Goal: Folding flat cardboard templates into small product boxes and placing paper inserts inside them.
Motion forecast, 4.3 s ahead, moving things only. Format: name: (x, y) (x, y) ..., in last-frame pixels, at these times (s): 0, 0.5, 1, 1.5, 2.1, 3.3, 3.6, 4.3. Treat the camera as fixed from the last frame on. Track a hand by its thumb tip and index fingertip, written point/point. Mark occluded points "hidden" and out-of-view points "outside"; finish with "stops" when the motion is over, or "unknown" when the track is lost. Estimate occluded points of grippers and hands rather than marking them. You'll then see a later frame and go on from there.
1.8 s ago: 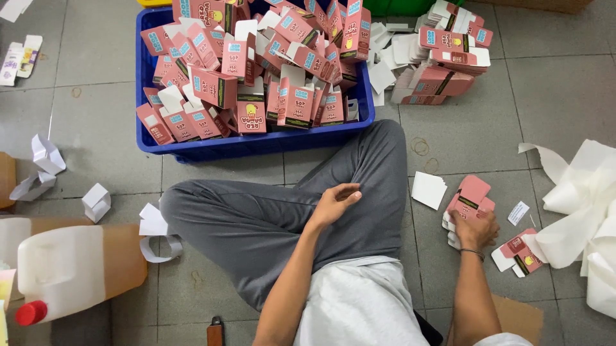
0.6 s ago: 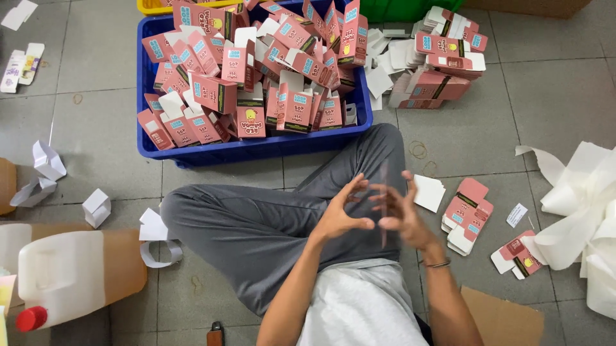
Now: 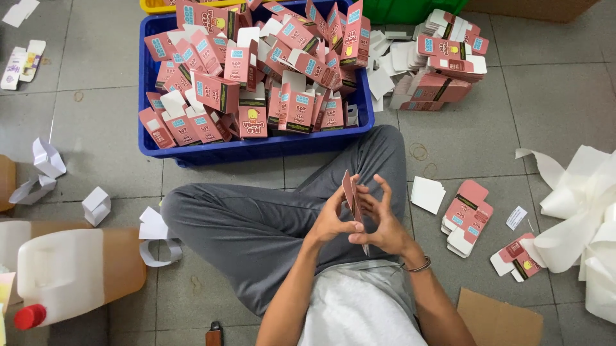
pink cardboard product box: (354, 207) (348, 212) (368, 211) (370, 218) (367, 218) (349, 200) (353, 224) (353, 237)
left hand: (364, 233)/(358, 178) (366, 232)/(358, 180) (374, 232)/(367, 184) (379, 234)/(370, 202) (375, 230)/(355, 183) (368, 217)/(334, 183) (347, 223)/(343, 193) (343, 220)/(342, 205)
right hand: (352, 241)/(378, 177) (349, 243)/(374, 177) (355, 247)/(367, 181) (361, 248)/(366, 185) (359, 242)/(370, 183) (339, 228)/(360, 188) (356, 245)/(362, 198) (348, 239)/(358, 201)

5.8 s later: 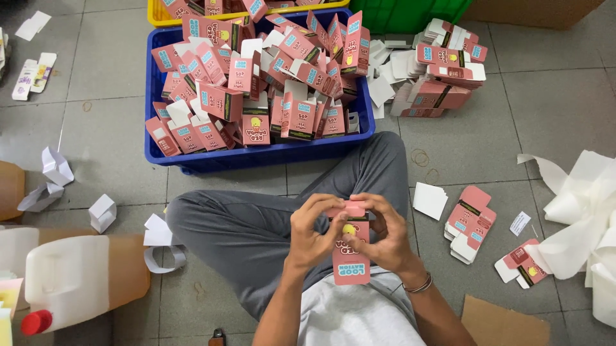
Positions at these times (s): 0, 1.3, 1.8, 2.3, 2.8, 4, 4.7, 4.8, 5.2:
pink cardboard product box: (351, 245) (349, 247) (345, 247) (350, 250) (349, 249) (391, 204) (392, 193) stops
white paper insert: (429, 200) (429, 200) (429, 200) (429, 200) (429, 200) (427, 193) (429, 196) (431, 196) (442, 187)
left hand: (346, 212)/(345, 206) (353, 217)/(352, 205) (347, 216)/(343, 204) (353, 219)/(348, 213) (347, 216)/(348, 209) (391, 204)/(374, 189) (393, 205)/(370, 179) (390, 204)/(368, 179) (388, 203)/(373, 173)
right hand: (345, 238)/(359, 205) (347, 233)/(364, 209) (345, 232)/(359, 206) (348, 232)/(360, 214) (349, 225)/(361, 212) (417, 196)/(433, 186) (419, 206)/(444, 189) (419, 206)/(445, 187) (421, 195)/(455, 169)

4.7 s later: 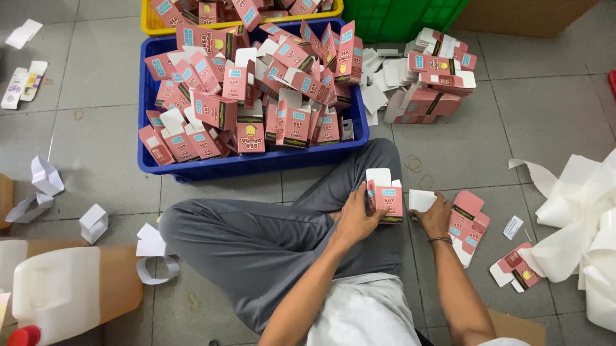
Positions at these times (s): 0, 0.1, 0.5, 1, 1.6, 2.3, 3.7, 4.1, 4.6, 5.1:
pink cardboard product box: (386, 200) (387, 200) (387, 201) (379, 190) stops
white paper insert: (422, 201) (424, 201) (435, 193) (344, 194) (334, 222) (336, 222) (339, 195) (325, 212) (326, 215) (307, 206)
left hand: (387, 211)/(364, 185) (384, 209)/(362, 184) (382, 209)/(367, 179) (343, 196)/(343, 189) (328, 214)/(335, 207) (331, 212)/(340, 206) (335, 204)/(340, 211) (326, 225)/(322, 228) (323, 222)/(297, 192) (306, 225)/(295, 200)
right hand: (412, 211)/(436, 194) (413, 210)/(438, 192) (415, 201)/(448, 176) (345, 207)/(368, 167) (345, 208)/(342, 205) (345, 211)/(344, 198) (348, 209)/(353, 211) (331, 227)/(341, 227) (332, 223)/(352, 214) (375, 190)/(406, 174)

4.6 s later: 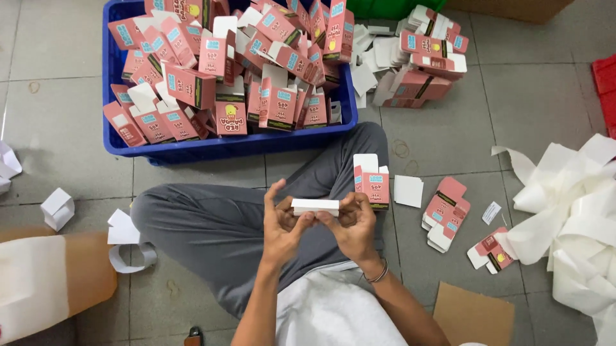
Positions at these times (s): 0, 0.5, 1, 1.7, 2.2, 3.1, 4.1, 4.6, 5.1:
pink cardboard product box: (372, 185) (369, 180) (356, 193) (328, 207) (325, 204) (324, 200) (116, 70) stops
white paper insert: (316, 207) (296, 199) (311, 203) (314, 199) (319, 208) hidden hidden hidden hidden
left hand: (312, 213)/(285, 182) (295, 215)/(283, 189) (317, 222)/(305, 187) (325, 214)/(314, 181) (329, 210)/(315, 189) (328, 233)/(318, 206) (124, 103)/(112, 92) (240, 179)/(239, 175) (328, 226)/(327, 220)
right hand: (321, 214)/(342, 204) (364, 180)/(396, 164) (328, 210)/(359, 185) (310, 216)/(339, 192) (304, 218)/(333, 195) (294, 230)/(324, 194) (367, 211)/(406, 172) (395, 201)/(430, 190) (426, 215)/(457, 218)

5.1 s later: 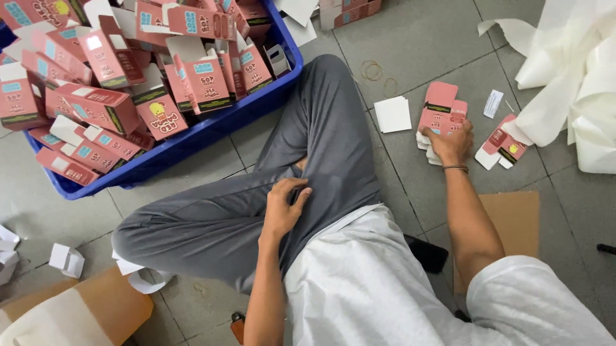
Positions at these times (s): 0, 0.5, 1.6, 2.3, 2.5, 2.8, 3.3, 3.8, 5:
pink cardboard product box: (442, 117) (424, 100) (292, 183) (307, 178) (303, 181) (292, 185) (258, 178) (274, 190) (263, 245)
left hand: (310, 189)/(307, 183) (316, 185)/(309, 171) (329, 199)/(275, 140) (331, 212)/(297, 165) (328, 204)/(290, 172) (326, 203)/(267, 155) (304, 174)/(241, 166) (282, 207)/(255, 188) (260, 220)/(254, 209)
right hand: (424, 130)/(460, 122) (405, 131)/(453, 104) (315, 233)/(300, 151) (324, 225)/(309, 176) (320, 222)/(310, 172) (308, 223)/(296, 151) (284, 209)/(290, 169) (300, 209)/(302, 150) (292, 238)/(275, 183)

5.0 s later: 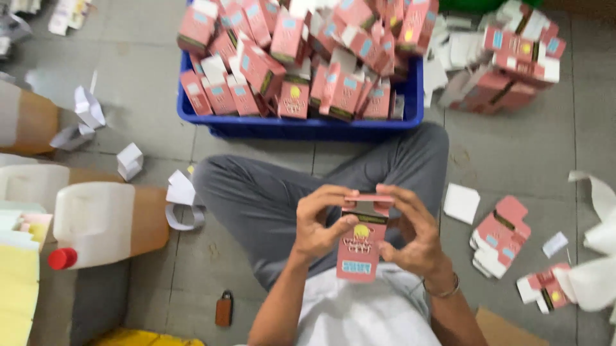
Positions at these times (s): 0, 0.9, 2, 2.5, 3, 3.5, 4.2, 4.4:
pink cardboard product box: (362, 236) (357, 235) (371, 233) (376, 235) (376, 237) (394, 216) (412, 179) (413, 177)
left hand: (358, 217)/(353, 206) (354, 208)/(352, 196) (361, 205)/(365, 196) (369, 210)/(374, 198) (370, 220)/(373, 197) (389, 230)/(391, 198) (401, 188)/(383, 169) (391, 192)/(378, 171)
right hand: (372, 247)/(379, 196) (362, 235)/(368, 191) (366, 229)/(379, 198) (372, 228)/(385, 207) (374, 226)/(388, 207) (394, 204)/(390, 186) (454, 209)/(470, 202) (461, 213)/(472, 208)

